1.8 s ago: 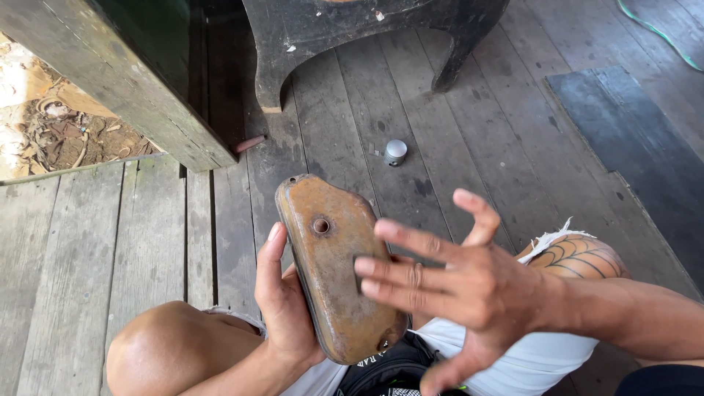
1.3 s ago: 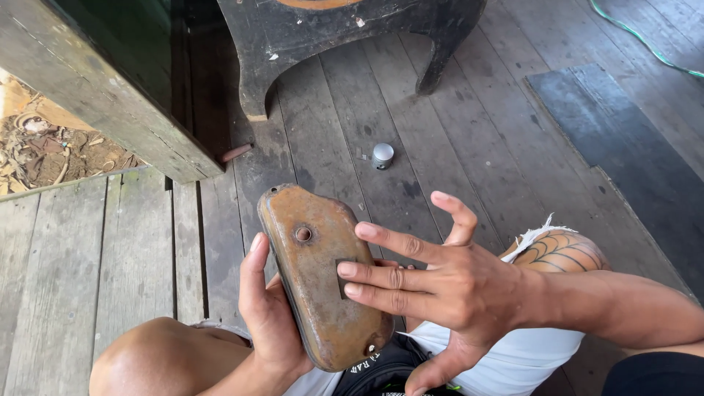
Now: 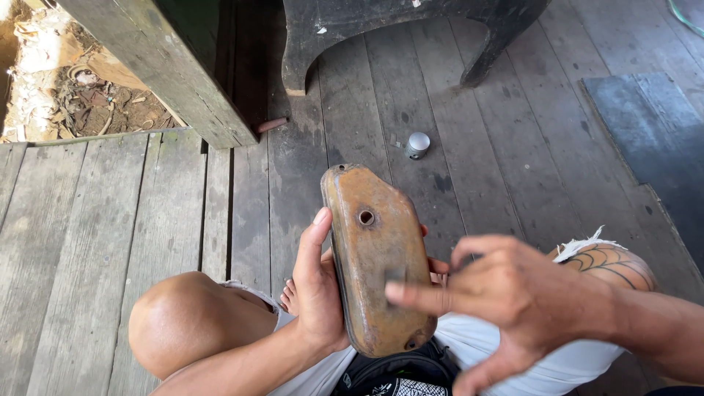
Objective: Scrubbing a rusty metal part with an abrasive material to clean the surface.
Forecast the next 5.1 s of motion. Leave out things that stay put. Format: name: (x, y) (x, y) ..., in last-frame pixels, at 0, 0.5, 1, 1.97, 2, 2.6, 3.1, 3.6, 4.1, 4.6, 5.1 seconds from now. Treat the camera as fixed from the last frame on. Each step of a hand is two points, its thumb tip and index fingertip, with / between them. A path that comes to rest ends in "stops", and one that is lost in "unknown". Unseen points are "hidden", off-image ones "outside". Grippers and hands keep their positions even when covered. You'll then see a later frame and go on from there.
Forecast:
rusty metal cover: (378, 259) (376, 253) (375, 254) (367, 249) (366, 249) (372, 249) (381, 258) (382, 260) stops
small dark sandpaper piece: (395, 287) (398, 275) (400, 285) (406, 279) (406, 283) (415, 284) (419, 281) (416, 290) (409, 326) (413, 334) (417, 297)
left hand: (320, 215)/(411, 219) (319, 211)/(411, 214) (318, 211)/(414, 216) (303, 209)/(402, 205) (302, 209)/(401, 205) (306, 208)/(405, 200) (313, 212)/(413, 209) (315, 213)/(411, 206) (322, 210)/(430, 225) (327, 213)/(434, 229) (332, 226)/(411, 207)
right hand: (447, 387)/(395, 287) (443, 380)/(398, 275) (449, 390)/(402, 292) (446, 383)/(404, 286) (446, 376)/(406, 279) (453, 370)/(414, 279) (459, 374)/(417, 276) (463, 383)/(415, 287) (462, 395)/(410, 321) outside/(413, 328) (465, 377)/(417, 295)

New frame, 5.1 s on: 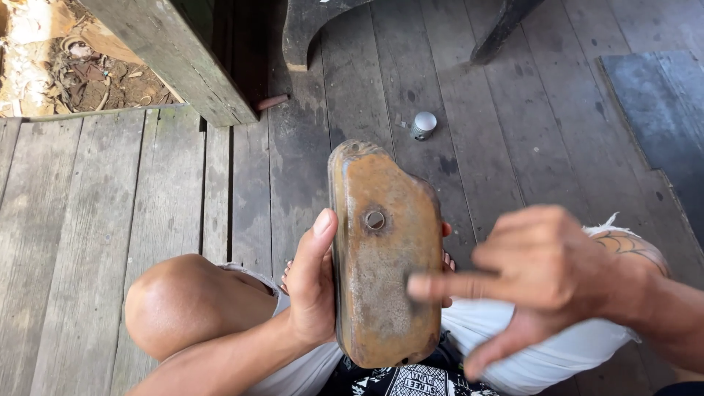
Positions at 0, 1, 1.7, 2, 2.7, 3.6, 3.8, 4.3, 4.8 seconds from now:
rusty metal cover: (385, 253) (390, 249) (375, 249) (368, 249) (357, 254) stops
small dark sandpaper piece: (417, 289) (453, 264) (430, 329) (418, 336) (396, 299) (394, 297) (394, 301) stops
left hand: (328, 216)/(413, 195) (316, 211)/(418, 195) (298, 204)/(406, 197) (293, 206)/(400, 200) (284, 207)/(395, 206) (282, 208)/(392, 203) (284, 210)/(387, 199) (284, 211)/(390, 203) (286, 209)/(394, 208)
right hand: (465, 372)/(417, 288) (474, 363)/(449, 259) (468, 326)/(423, 326) (467, 329)/(415, 325) (449, 381)/(397, 295) (449, 384)/(395, 290) (451, 380)/(396, 294) (451, 391)/(396, 298) (448, 385)/(394, 297)

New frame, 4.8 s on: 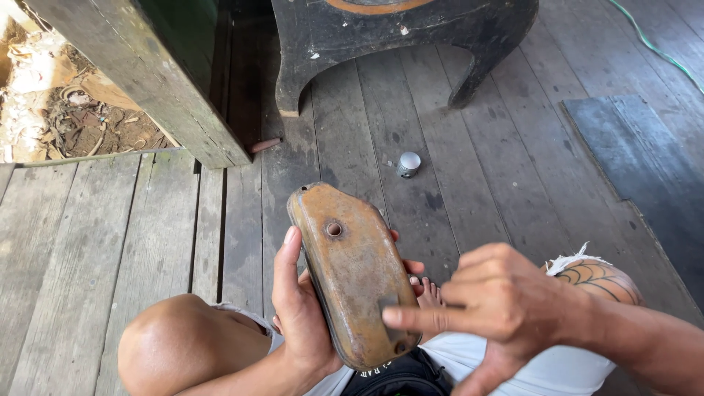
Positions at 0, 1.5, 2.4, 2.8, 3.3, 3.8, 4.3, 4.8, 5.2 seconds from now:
rusty metal cover: (354, 275) (356, 275) (357, 274) (359, 274) (362, 277) (365, 280) (371, 283) (370, 281) (372, 275)
small dark sandpaper piece: (392, 318) (389, 332) (391, 294) (388, 330) (386, 323) (387, 283) (393, 278) (391, 279) (386, 299)
left hand: (289, 233)/(387, 231) (294, 233)/(388, 230) (293, 234)/(381, 227) (296, 233)/(391, 233) (302, 232)/(395, 235) (304, 237)/(389, 238) (314, 238)/(395, 239) (313, 237)/(392, 232) (319, 228)/(405, 238)
right hand: (444, 395)/(390, 313) (440, 395)/(390, 331) (440, 395)/(390, 291) (439, 391)/(388, 327) outside/(388, 318) (436, 385)/(388, 279) (438, 378)/(390, 277) (439, 384)/(390, 277) (431, 378)/(387, 292)

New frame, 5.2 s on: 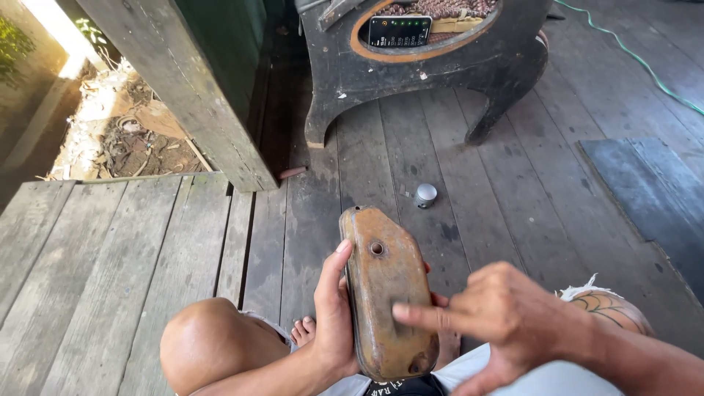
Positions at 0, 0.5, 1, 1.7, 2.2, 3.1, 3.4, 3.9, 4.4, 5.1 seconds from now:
rusty metal cover: (388, 291) (388, 285) (420, 255) (425, 238) (408, 275) (430, 284) (430, 300) (419, 295) (418, 301) (404, 302)
small dark sandpaper piece: (400, 315) (393, 312) (427, 244) (427, 224) (414, 277) (437, 309) (423, 328) (421, 320) (423, 322) (419, 348)
left hand: (342, 245)/(420, 259) (343, 236)/(419, 253) (368, 191)/(448, 212) (384, 181)/(457, 208) (361, 212)/(427, 223) (397, 224)/(447, 234) (395, 248)/(442, 258) (385, 235)/(438, 255) (384, 246)/(439, 257) (363, 248)/(440, 277)
right hand: (441, 393)/(402, 308) (443, 377)/(395, 308) (484, 358)/(428, 235) (479, 315)/(428, 222) outside/(418, 270) (480, 381)/(437, 305) (482, 370)/(425, 324) (470, 392)/(423, 316) outside/(425, 316) (468, 390)/(419, 342)

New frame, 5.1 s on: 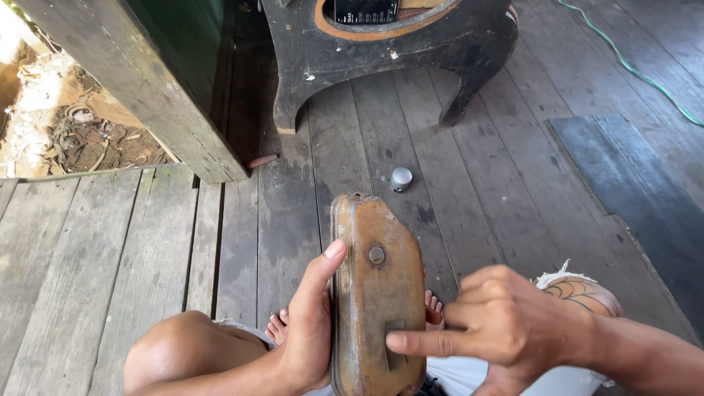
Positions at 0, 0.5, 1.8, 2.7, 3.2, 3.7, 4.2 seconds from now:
small dark sandpaper piece: (396, 344) (398, 332) (402, 288) (395, 331) (392, 347) stops
right hand: (448, 385)/(396, 339) outside/(399, 327) (448, 391)/(401, 281) outside/(394, 326) (443, 395)/(394, 343) (445, 389)/(394, 337) outside/(393, 338)

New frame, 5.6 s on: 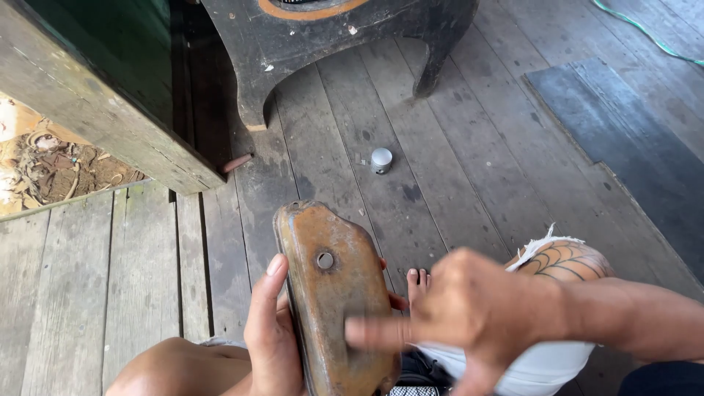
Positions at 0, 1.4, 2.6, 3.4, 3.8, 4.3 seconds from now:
rusty metal cover: (336, 303) (336, 313) (378, 286) (386, 272) (350, 304) (339, 306)
small dark sandpaper piece: (356, 335) (363, 284) (399, 286) (398, 327) (355, 343) (371, 366)
left hand: (269, 268)/(342, 259) (275, 268)/(367, 262) (310, 235)/(372, 215) (312, 209)/(414, 200) (300, 142)/(412, 126) (282, 221)/(369, 194)
right hand: outside/(354, 327) (426, 391)/(364, 280) (470, 382)/(398, 278) (480, 381)/(405, 317) outside/(370, 301) (435, 392)/(378, 344)

